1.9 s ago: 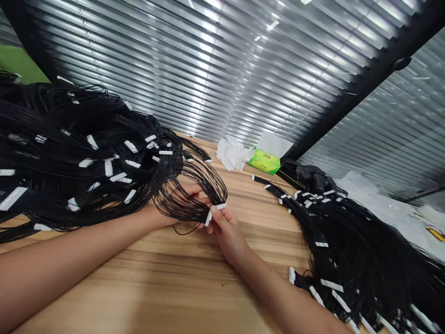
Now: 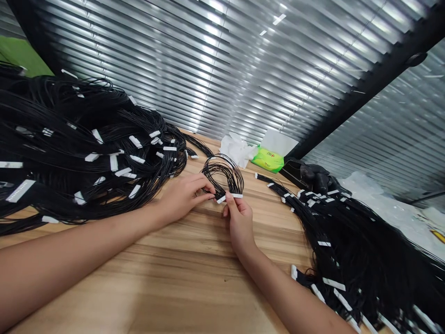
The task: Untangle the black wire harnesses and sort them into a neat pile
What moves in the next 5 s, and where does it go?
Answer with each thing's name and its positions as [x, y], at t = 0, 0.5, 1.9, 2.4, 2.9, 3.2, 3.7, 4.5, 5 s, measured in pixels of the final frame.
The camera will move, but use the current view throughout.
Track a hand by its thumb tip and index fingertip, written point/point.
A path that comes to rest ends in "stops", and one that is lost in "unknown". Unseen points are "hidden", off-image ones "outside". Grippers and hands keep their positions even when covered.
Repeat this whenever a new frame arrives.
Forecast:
black wire harness with white connectors: [223, 175] [222, 176] [192, 203] [198, 194] [195, 195] [203, 189] [227, 175] [222, 176] [222, 177]
left hand: [215, 193]/[213, 193] [214, 194]/[204, 194] [209, 197]/[216, 191] [204, 180]/[209, 180] unknown
right hand: [228, 190]/[224, 203] [228, 189]/[224, 203] [223, 208]/[217, 216] [221, 201]/[217, 211] [217, 202]/[210, 211] [222, 199]/[216, 211] [238, 190]/[232, 202] [231, 191]/[226, 204] [229, 192]/[225, 204]

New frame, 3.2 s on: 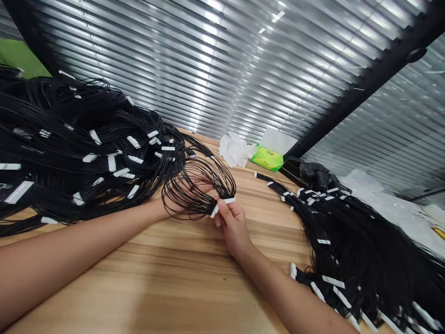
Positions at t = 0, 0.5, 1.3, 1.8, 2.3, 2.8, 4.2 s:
black wire harness with white connectors: [202, 188] [226, 174] [220, 175] [220, 176] [220, 177] [223, 172] [220, 175]
left hand: [212, 184]/[219, 183] [213, 198]/[216, 196] [212, 194]/[213, 193] [212, 196]/[215, 196] [212, 196]/[204, 199] [208, 188]/[207, 191] [213, 188]/[213, 189]
right hand: [220, 198]/[215, 210] [237, 188]/[231, 201] [229, 190]/[225, 203] [228, 191]/[224, 203] [225, 191]/[223, 205] [235, 190]/[232, 196] [232, 192]/[230, 200]

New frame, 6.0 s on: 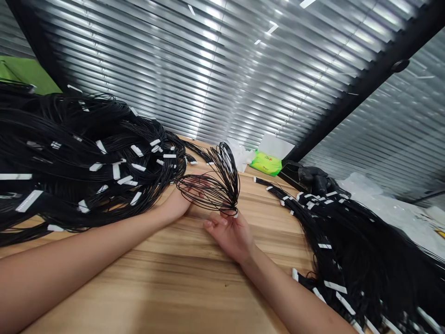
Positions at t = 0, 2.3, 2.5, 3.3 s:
black wire harness with white connectors: [217, 186] [201, 196] [219, 181] [225, 180]
right hand: [231, 200]/[233, 213] [218, 204]/[213, 219] [230, 198]/[226, 212] [229, 197]/[226, 207]

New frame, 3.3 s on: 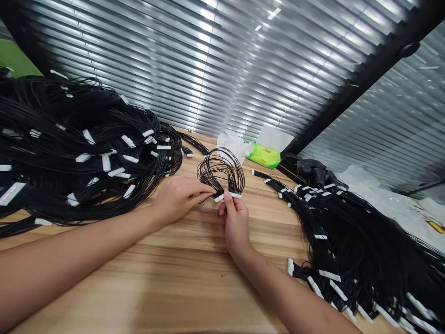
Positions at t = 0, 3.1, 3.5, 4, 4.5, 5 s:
black wire harness with white connectors: [221, 173] [205, 180] [224, 172] stops

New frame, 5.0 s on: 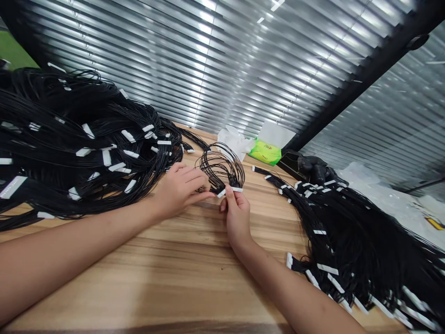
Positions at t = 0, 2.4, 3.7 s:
black wire harness with white connectors: [222, 168] [196, 183] [222, 171]
left hand: [213, 192]/[204, 190] [205, 171]/[208, 176] [212, 187]/[209, 187]
right hand: [227, 185]/[224, 199] [215, 191]/[207, 202] [225, 186]/[221, 198]

